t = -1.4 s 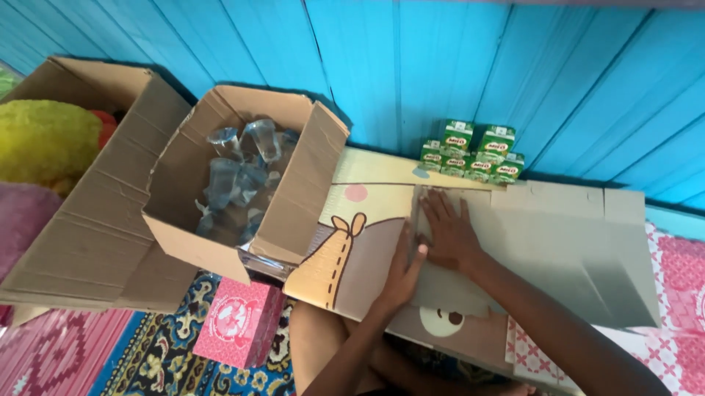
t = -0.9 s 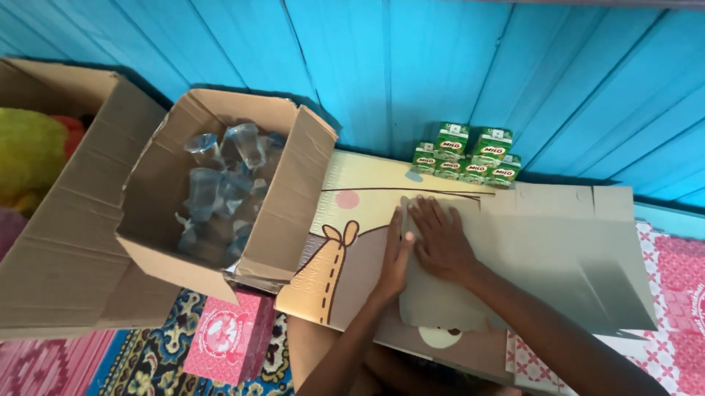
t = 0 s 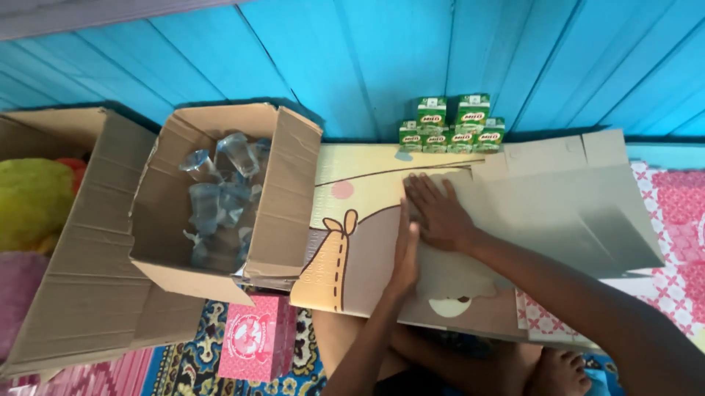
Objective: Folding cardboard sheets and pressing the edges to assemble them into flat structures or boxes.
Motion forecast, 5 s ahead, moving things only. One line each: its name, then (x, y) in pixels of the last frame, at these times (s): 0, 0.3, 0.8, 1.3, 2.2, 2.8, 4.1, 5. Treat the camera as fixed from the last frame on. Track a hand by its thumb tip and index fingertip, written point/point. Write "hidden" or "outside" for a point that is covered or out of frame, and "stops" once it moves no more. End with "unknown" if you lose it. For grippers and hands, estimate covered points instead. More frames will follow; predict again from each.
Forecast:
left hand: (416, 222)/(404, 197) (444, 238)/(420, 208) (408, 280)/(402, 253) (403, 280)/(406, 252) (410, 266)/(407, 239) (388, 280)/(394, 247) (437, 299)/(417, 261) (424, 247)/(416, 228)
right hand: (414, 223)/(406, 187) (416, 221)/(404, 187) (416, 220)/(407, 185) (426, 266)/(418, 230) (428, 289)/(415, 251) (431, 285)/(418, 247) (433, 280)/(419, 229) (430, 255)/(410, 194)

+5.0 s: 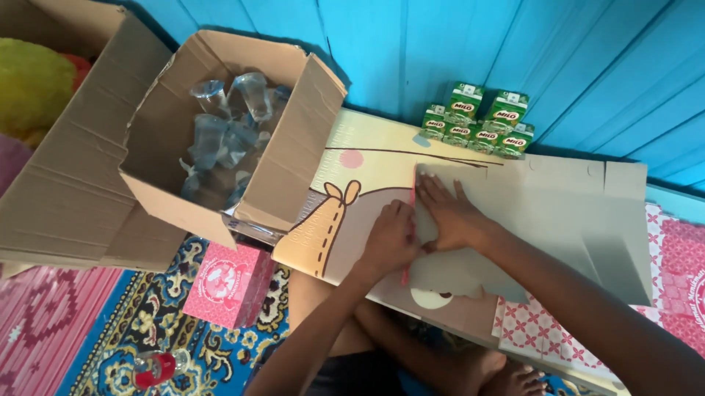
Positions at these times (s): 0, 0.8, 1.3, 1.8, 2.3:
left hand: (418, 241)/(415, 221) (406, 217)/(411, 182) (408, 219)/(416, 181) (410, 240)/(412, 219) (408, 309)/(407, 277)
right hand: (420, 251)/(418, 186) (427, 251)/(418, 184) (427, 243)/(419, 186) (431, 245)/(418, 174) (434, 239)/(421, 182)

